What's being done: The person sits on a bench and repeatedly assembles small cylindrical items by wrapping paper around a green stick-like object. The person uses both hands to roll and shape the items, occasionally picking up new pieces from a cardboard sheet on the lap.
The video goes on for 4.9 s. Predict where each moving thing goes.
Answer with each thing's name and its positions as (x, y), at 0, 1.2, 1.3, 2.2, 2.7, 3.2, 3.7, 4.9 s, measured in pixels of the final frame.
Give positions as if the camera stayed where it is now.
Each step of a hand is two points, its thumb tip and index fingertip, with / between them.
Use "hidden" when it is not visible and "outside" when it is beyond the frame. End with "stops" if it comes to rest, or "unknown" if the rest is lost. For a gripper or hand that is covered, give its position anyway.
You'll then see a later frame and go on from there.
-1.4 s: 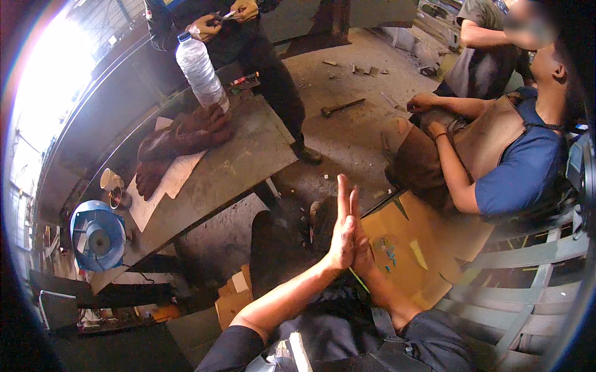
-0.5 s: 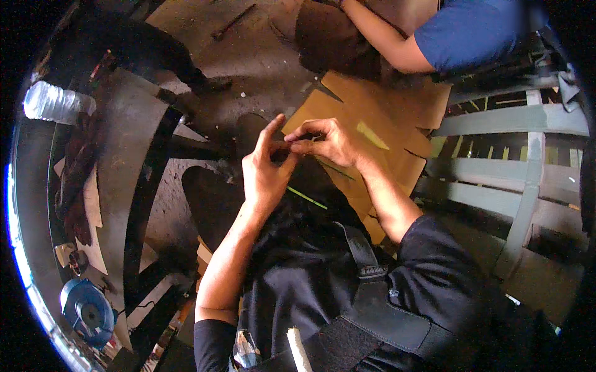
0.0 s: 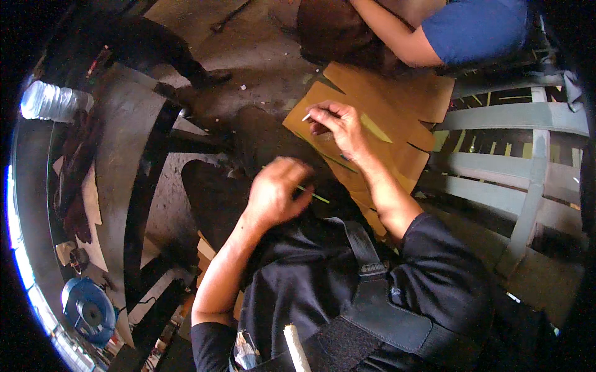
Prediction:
thin green stick: (311, 193) (255, 160) (255, 159) (244, 161) (243, 175) (242, 176) (252, 198) (245, 205)
small white paper roll: (306, 117) (270, 138) (268, 139) (248, 143) (248, 148) (247, 153) (247, 157) (249, 163)
left hand: (307, 188)/(309, 172) (259, 166)/(254, 159) (259, 167)/(255, 160) (248, 164)/(252, 161) (248, 174)/(247, 174) (250, 175)/(249, 176) (250, 172)/(259, 169) (250, 175)/(254, 178)
right hand: (314, 112)/(309, 113) (277, 135)/(270, 132) (274, 137)/(268, 133) (264, 162)/(254, 149) (280, 136)/(276, 130) (269, 154)/(262, 144) (255, 165)/(253, 154) (251, 160)/(246, 154)

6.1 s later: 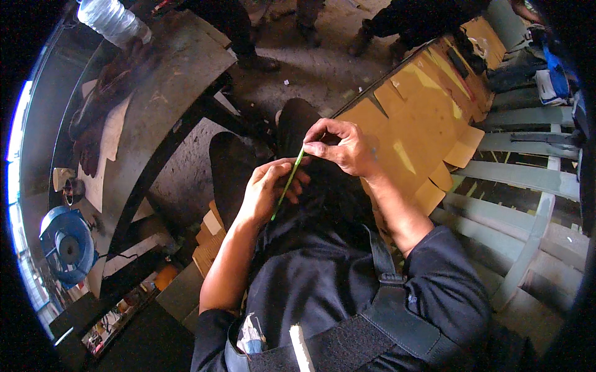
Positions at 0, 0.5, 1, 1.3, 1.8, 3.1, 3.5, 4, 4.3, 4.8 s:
thin green stick: (288, 184) (272, 154) (292, 149) (270, 164) (258, 172) (238, 167) (240, 165) (240, 166) (237, 164) (237, 160)
small blue and white paper piece: hidden (375, 167) (349, 143) (302, 169) (288, 178) (263, 160) (266, 164) (267, 153) stops
left hand: (286, 164)/(303, 161) (270, 153)/(280, 149) (316, 157)/(313, 152) (297, 171)/(294, 169) (278, 177)/(278, 180) (263, 163)/(262, 163) (260, 162)/(263, 157) (265, 157)/(264, 152) (260, 160)/(261, 155) (255, 156)/(258, 151)
right hand: (309, 148)/(309, 142) (380, 168)/(388, 165) (352, 151)/(356, 147) (309, 178)/(311, 168) (296, 180)/(297, 175) (265, 168)/(270, 158) (271, 163)/(270, 160) (272, 160)/(278, 152) (275, 158)/(274, 151) (272, 155)/(273, 155)

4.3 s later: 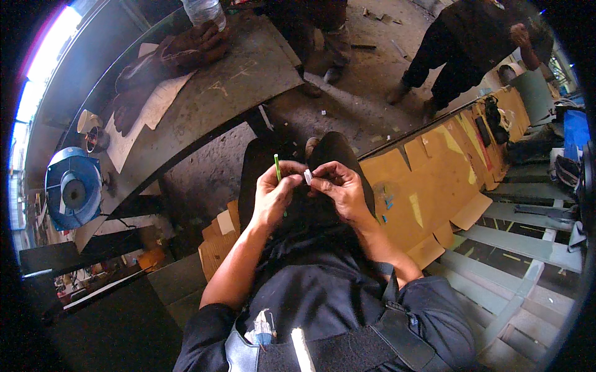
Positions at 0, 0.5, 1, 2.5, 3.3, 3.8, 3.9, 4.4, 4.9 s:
thin green stick: (278, 175) (280, 172) (283, 172) (265, 166) (275, 174) (272, 171) (273, 173) (291, 198) (255, 289)
left hand: (301, 178)/(302, 174) (297, 173)/(301, 170) (303, 176)/(300, 172) (297, 176)/(287, 163) (296, 172)/(291, 177) (300, 181)/(296, 182) (299, 181)/(293, 185) (283, 204)/(291, 204) (276, 141)/(285, 140)
right hand: (315, 180)/(315, 174) (313, 177)/(312, 177) (324, 172)/(325, 172) (299, 182)/(300, 168) (298, 184)/(299, 175) (305, 188)/(297, 184) (303, 194)/(301, 180) (314, 198)/(308, 191) (281, 282)/(269, 281)

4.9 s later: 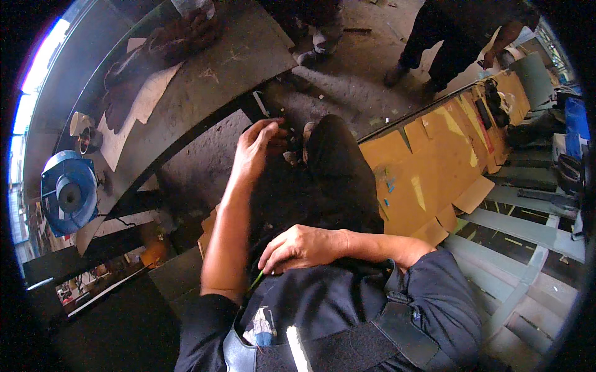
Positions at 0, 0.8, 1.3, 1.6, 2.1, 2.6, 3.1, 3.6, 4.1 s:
thin green stick: (256, 282) (283, 273) stops
left hand: (270, 126)/(280, 125) (282, 137)/(296, 101) (349, 145)/(325, 118) (348, 145)/(328, 121) (342, 146)/(331, 121) (291, 140)/(293, 97) (366, 158)/(346, 120) (351, 150)/(332, 122) (305, 136)/(295, 108)
right hand: (282, 273)/(270, 272) (322, 153)/(318, 111) (381, 92)/(374, 79) (369, 109)/(355, 107) (348, 143)/(344, 136) (327, 198)/(319, 159) (404, 110)/(386, 82) (357, 131)/(352, 123) (319, 195)/(315, 191)

